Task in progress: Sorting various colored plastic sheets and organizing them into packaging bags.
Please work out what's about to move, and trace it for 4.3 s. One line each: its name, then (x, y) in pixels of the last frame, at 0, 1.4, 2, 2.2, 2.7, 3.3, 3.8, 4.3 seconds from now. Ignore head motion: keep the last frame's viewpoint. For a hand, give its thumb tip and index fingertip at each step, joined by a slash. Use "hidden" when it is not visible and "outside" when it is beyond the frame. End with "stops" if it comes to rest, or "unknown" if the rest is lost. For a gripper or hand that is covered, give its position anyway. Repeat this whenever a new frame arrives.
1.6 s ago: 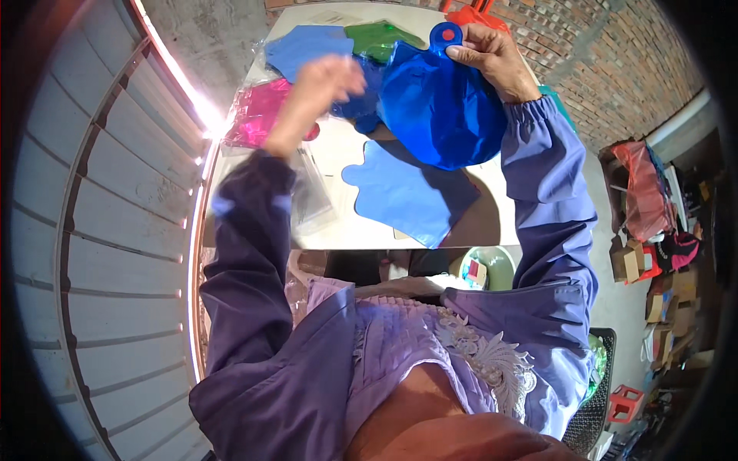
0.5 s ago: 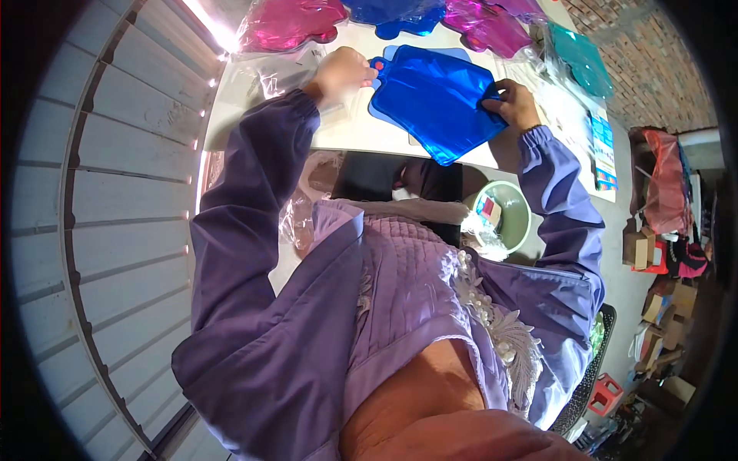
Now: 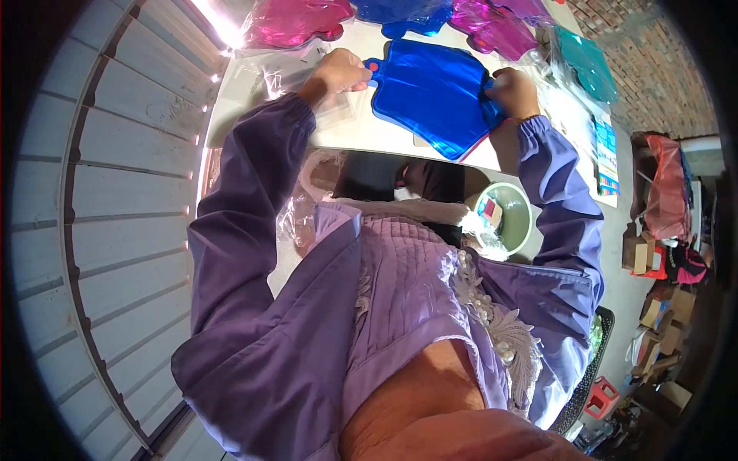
dark blue foil balloon sheet: (434, 97) (454, 100) stops
magenta foil balloon sheet: (494, 28) (494, 28) (484, 20) (491, 20) (481, 9) (491, 58) (460, 74) (436, 111)
left hand: (371, 75)/(364, 82) (454, 105)/(458, 76) (455, 81)/(460, 58) (480, 75)/(488, 53) (486, 65)/(482, 47) outside (402, 19)/(406, 26) (377, 78)/(372, 91)
right hand: (490, 92)/(496, 75) (479, 55)/(480, 47) (482, 44)/(490, 43) (489, 42)/(494, 44) (503, 27)/(508, 23) (541, 23)/(538, 16) (514, 81)/(512, 78) (482, 76)/(485, 73)

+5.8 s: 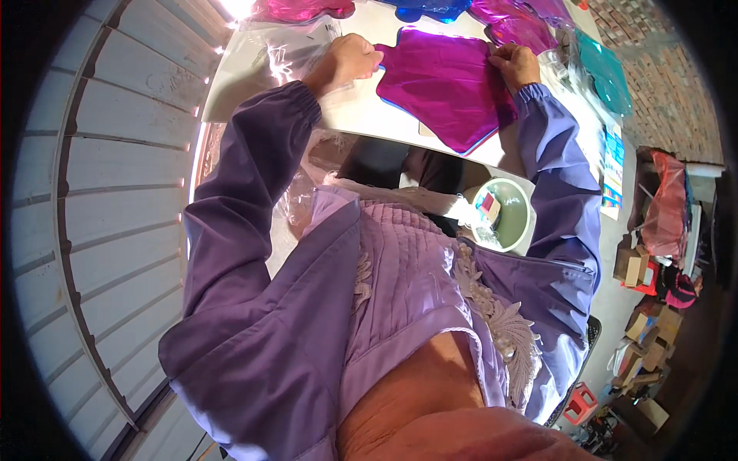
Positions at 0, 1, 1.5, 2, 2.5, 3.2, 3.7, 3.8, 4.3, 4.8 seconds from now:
left hand: (381, 55)/(369, 69) (458, 65)/(454, 46) (463, 97)/(466, 64) (468, 102)/(471, 67) (470, 106)/(473, 72) unknown
right hand: (493, 58)/(498, 53) (471, 99)/(480, 75) (500, 55)/(501, 50) outside outside outside outside outside outside outside

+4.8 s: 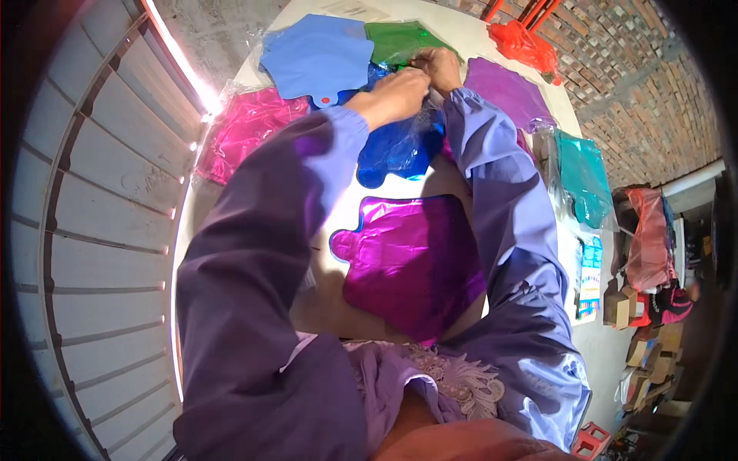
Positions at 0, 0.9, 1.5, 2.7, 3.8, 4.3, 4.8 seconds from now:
green foil balloon sheet: (406, 43) (509, 74) (469, 260) (418, 250) (429, 264) stops
left hand: (434, 95)/(438, 82) (434, 28)/(426, 28) (512, 176)/(508, 170) (349, 219)/(336, 217) (444, 269)/(454, 230) unknown
right hand: (421, 62)/(422, 58) (536, 53)/(534, 45) (531, 219)/(529, 201) (479, 226)/(487, 201) (556, 187)/(557, 183) (555, 195)/(559, 193) (498, 119)/(501, 114)

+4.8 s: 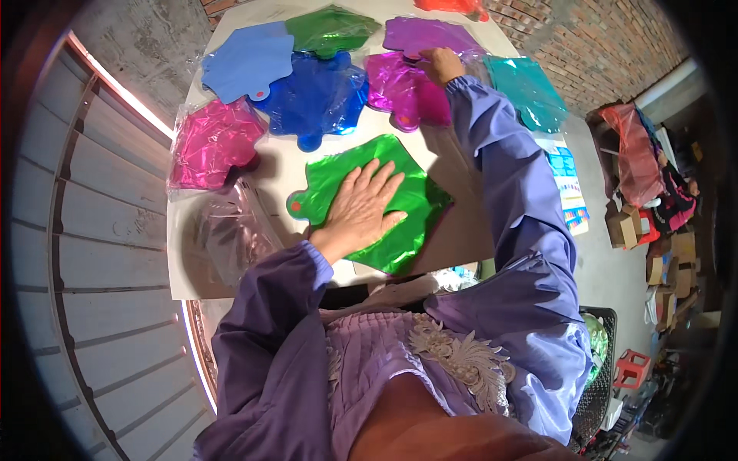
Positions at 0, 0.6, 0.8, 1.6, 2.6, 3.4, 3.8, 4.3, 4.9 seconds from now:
purple foil balloon sheet: (431, 37) (431, 37) (431, 37) (430, 32) (441, 29) (441, 16) (441, 16) (448, 27) (440, 30)
right hand: (416, 62)/(418, 57) (409, 57)/(414, 55) (413, 55)/(419, 52) (421, 47)/(426, 49) (433, 41)/(439, 47) outside (467, 40)/(469, 39) (462, 64)/(460, 57) (446, 60)/(444, 57)

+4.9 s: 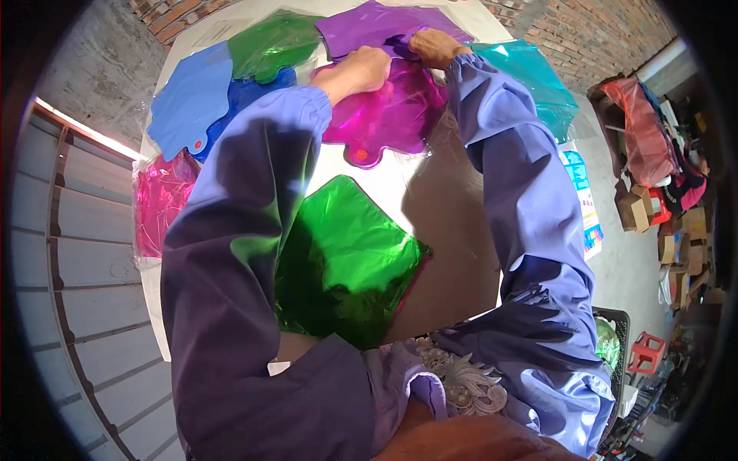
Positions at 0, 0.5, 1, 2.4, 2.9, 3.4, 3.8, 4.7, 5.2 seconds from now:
purple foil balloon sheet: (386, 28) (379, 19) (377, 12) (341, 19) outside hidden hidden (289, 404) (297, 396)
plastic pack of purple sheets: (389, 32) (380, 26) (380, 19) (372, 48) (389, 32) (392, 48) stops
left hand: (380, 67)/(384, 72) (397, 71)/(403, 61) (403, 97)/(405, 73) (401, 76)/(389, 63) (401, 75)/(395, 59) outside (338, 98)/(336, 69) (267, 215)/(264, 223) (260, 253)/(262, 261)
right hand: (423, 54)/(421, 51) (424, 31)/(424, 29) (430, 24)/(427, 20) (391, 23)/(392, 16) outside (482, 22)/(477, 18) (468, 164)/(473, 156) (397, 197)/(403, 198) (375, 161)/(379, 152)

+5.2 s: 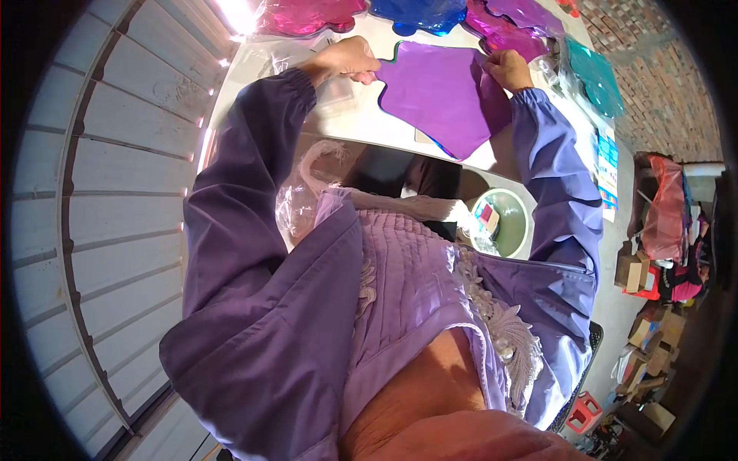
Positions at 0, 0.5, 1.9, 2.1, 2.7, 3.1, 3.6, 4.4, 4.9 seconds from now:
purple foil balloon sheet: (444, 97) (458, 88) (524, 113) stops
teal foil balloon sheet: (595, 78) (595, 78) (596, 72) (594, 69) (596, 73) (596, 72) (608, 78) (572, 94) (475, 86)
left hand: (382, 65)/(374, 75) (428, 47)/(413, 37) (571, 106)/(578, 94) (575, 107)/(588, 94) (573, 109)/(584, 98) (581, 110)/(589, 99) (585, 114)/(578, 101) (592, 52)/(585, 46) (418, 17)/(417, 20)
right hand: (484, 62)/(487, 60) (485, 62)/(492, 64) (588, 94)/(590, 98) (589, 91)/(587, 94) (587, 96)/(588, 90) (594, 94)/(597, 88) (596, 108)/(603, 104) (602, 60)/(601, 37) (524, 83)/(522, 83)

